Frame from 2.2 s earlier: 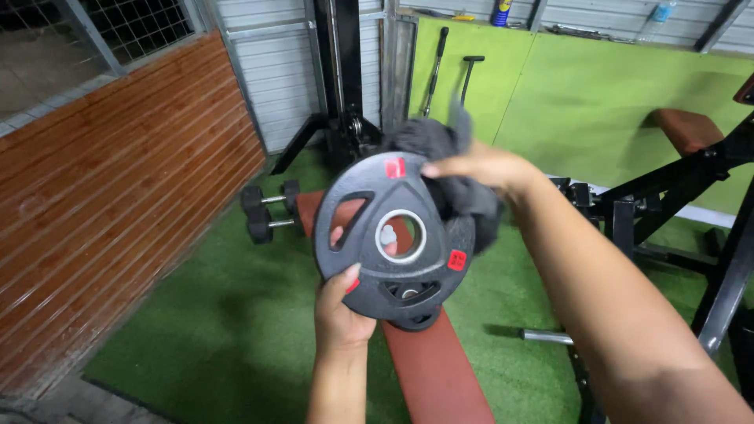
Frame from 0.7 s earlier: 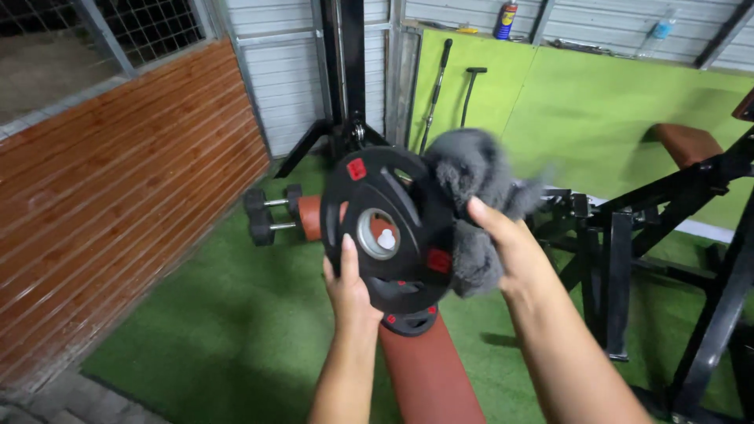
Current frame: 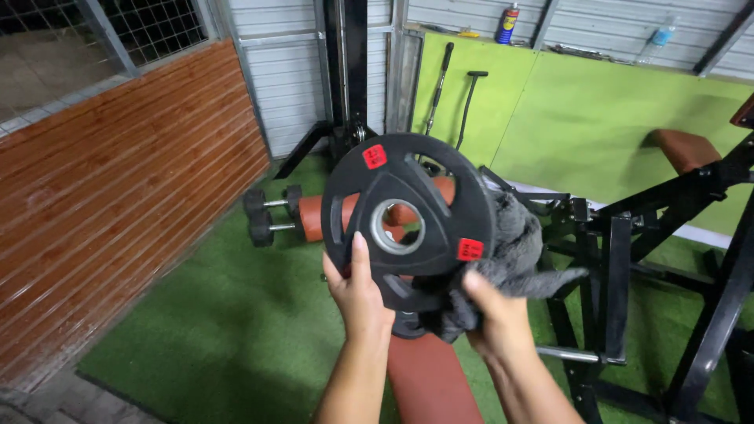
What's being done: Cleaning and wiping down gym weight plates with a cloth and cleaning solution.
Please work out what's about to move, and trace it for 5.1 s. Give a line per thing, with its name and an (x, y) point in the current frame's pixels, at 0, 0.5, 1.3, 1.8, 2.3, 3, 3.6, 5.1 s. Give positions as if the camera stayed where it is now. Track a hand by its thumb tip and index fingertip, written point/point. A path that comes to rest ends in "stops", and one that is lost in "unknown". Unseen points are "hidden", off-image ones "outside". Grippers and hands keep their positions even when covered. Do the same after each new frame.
black weight plate with red labels: (404, 224) (467, 244) (416, 192) (415, 229) (386, 221) (378, 236) (375, 240) (386, 228)
gray cleaning cloth: (504, 259) (582, 234) (483, 283) (488, 151) (401, 258) (395, 245) (412, 244) (427, 318)
left hand: (355, 241)/(344, 226) (395, 225)/(404, 202) (360, 227)/(384, 206) (388, 284)/(393, 240) (371, 274)/(380, 257) (364, 288)/(369, 257) (361, 290)/(363, 261) (359, 286)/(365, 238)
right hand: (483, 281)/(479, 247) (568, 239)/(550, 213) (418, 282)/(420, 273) (474, 201)/(484, 172) (419, 274)/(404, 243) (422, 268)/(398, 243) (438, 265)/(433, 241) (427, 298)/(419, 280)

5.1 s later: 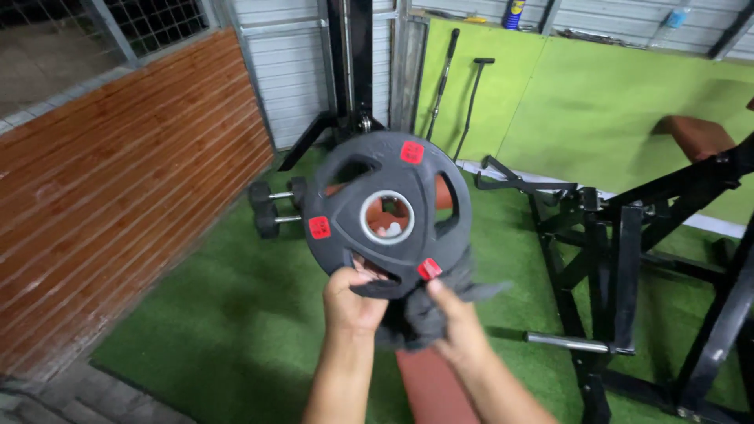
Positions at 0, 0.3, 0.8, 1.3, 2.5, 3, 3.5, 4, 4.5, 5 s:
black weight plate with red labels: (388, 216) (415, 229) (410, 246) (395, 253) (427, 221) (413, 249) (391, 232) (433, 216) (419, 240) (461, 256)
gray cleaning cloth: (431, 306) (484, 285) (524, 236) (496, 253) (477, 292) (522, 241) (465, 298) (503, 274) (538, 236) (489, 327)
left hand: (361, 275)/(367, 226) (366, 268)/(380, 241) (349, 247)/(386, 225) (333, 252)/(364, 233) (359, 259)/(365, 222) (339, 240)/(355, 221) (326, 247)/(359, 224) (370, 255)/(384, 220) (353, 240)/(362, 218) (409, 255)/(407, 236)
right hand: (431, 286)/(423, 268) (484, 253)/(466, 248) (516, 231)/(494, 193) (434, 205)/(411, 179) (482, 259)/(465, 244) (495, 244)/(504, 196) (430, 307)/(430, 289) (513, 237)/(493, 220) (527, 229)/(532, 210) (492, 298)/(487, 286)

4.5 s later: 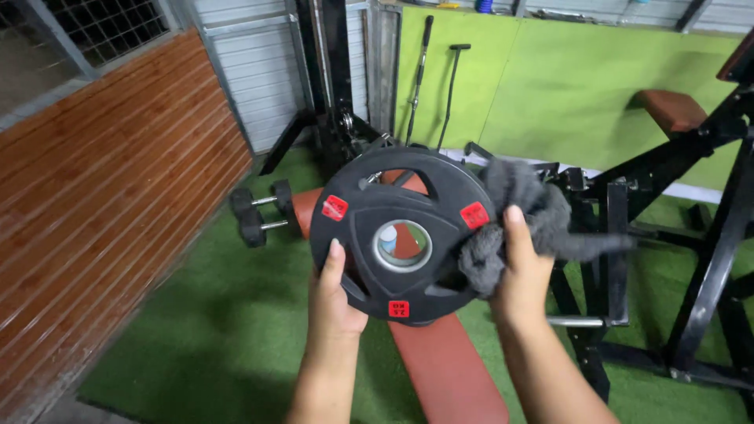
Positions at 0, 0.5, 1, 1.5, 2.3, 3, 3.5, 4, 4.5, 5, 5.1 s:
black weight plate with red labels: (402, 238) (445, 250) (693, 381) outside outside outside outside hidden hidden hidden hidden
gray cleaning cloth: (518, 224) (478, 318) outside outside hidden hidden outside outside (641, 338) (470, 304) (459, 297)
left hand: (334, 245)/(343, 221) (393, 254)/(390, 235) (614, 328)/(605, 314) outside outside outside outside outside (523, 351)/(496, 321) (404, 326)/(390, 306) (400, 315)/(384, 297)
right hand: (507, 218)/(510, 198) (479, 289)/(473, 278) outside outside unknown

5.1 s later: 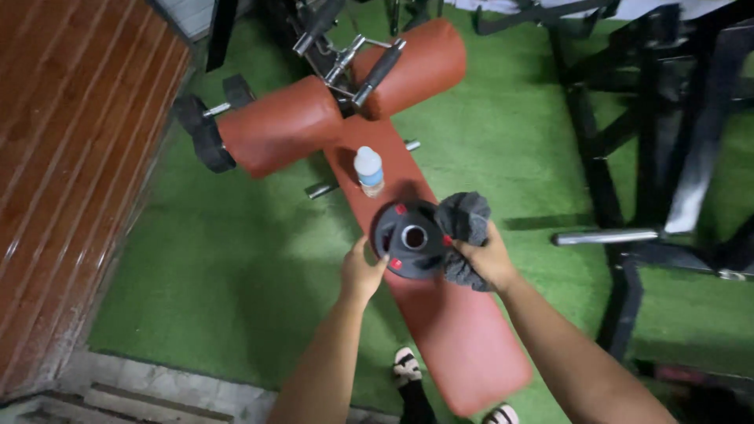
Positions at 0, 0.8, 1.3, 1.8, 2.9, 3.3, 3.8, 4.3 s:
gray cleaning cloth: (464, 233) (439, 227) (413, 231) (421, 240) (421, 237) (429, 235) (433, 241) (470, 229)
black weight plate with red labels: (412, 238) (407, 204) stops
clear plastic bottle with blue label: (369, 171) (368, 170) (352, 212) (384, 254) (360, 234) (384, 210) (380, 220) (379, 152)
left hand: (388, 258)/(366, 235) (386, 176)/(361, 159) (366, 212)/(374, 187) (382, 270)/(376, 240) (374, 227)/(382, 214) (391, 233)/(382, 198) (383, 223)/(391, 201) (398, 159)/(372, 141)
right hand: (454, 241)/(463, 220) (457, 215)/(445, 216) (428, 225)/(411, 214) (438, 247)/(420, 237) (435, 245)/(414, 233) (446, 233)/(425, 227) (436, 231)/(429, 226) (455, 233)/(478, 222)

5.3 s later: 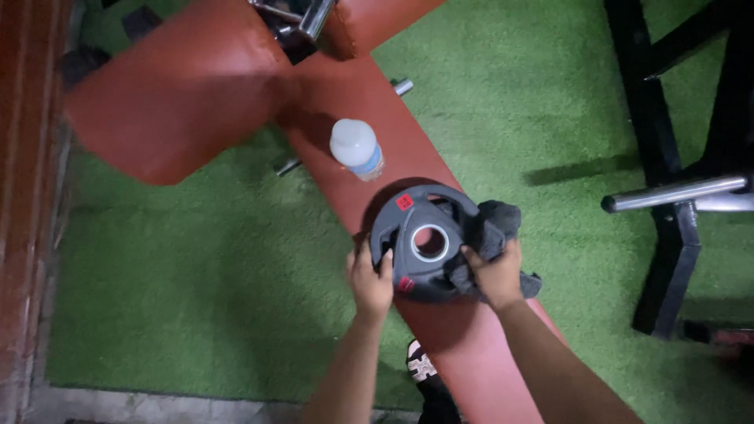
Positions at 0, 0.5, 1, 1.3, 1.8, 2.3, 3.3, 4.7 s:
gray cleaning cloth: (490, 241) (496, 239) outside hidden hidden hidden hidden hidden
black weight plate with red labels: (428, 243) (441, 269) outside hidden hidden hidden hidden hidden
left hand: (390, 255)/(371, 240) (417, 292)/(393, 288) outside unknown
right hand: (464, 248)/(488, 227) (477, 246)/(487, 230) outside/(659, 365) unknown

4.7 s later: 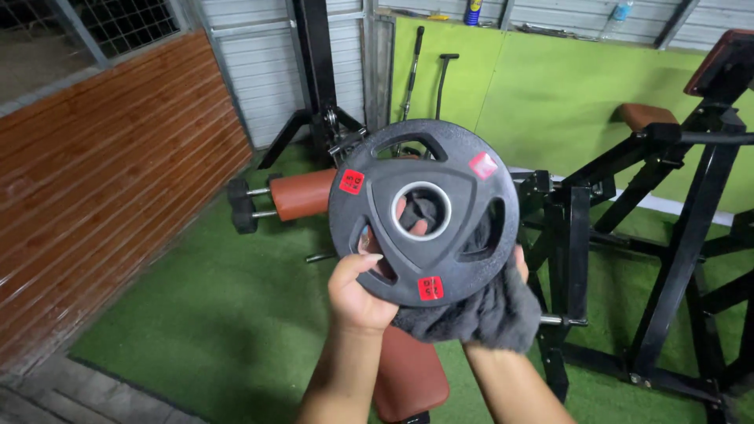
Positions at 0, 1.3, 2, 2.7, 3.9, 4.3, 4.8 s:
gray cleaning cloth: (483, 309) (373, 211) (383, 193) (440, 297) (438, 179) (444, 198) (425, 214)
black weight plate with red labels: (422, 212) (420, 218) (404, 229) (394, 210) (388, 205) (390, 200) (380, 197)
left hand: (370, 263)/(385, 203) (375, 270)/(379, 233) (374, 270)/(380, 232) (373, 274)/(364, 206) (375, 267)/(382, 215) (374, 265)/(383, 212) (357, 263)/(375, 239)
right hand: (502, 240)/(472, 228) (369, 272)/(338, 236) (389, 254)/(375, 209) (448, 256)/(440, 239) (406, 231)/(403, 186) (427, 251)/(424, 203) (386, 270)/(394, 235)

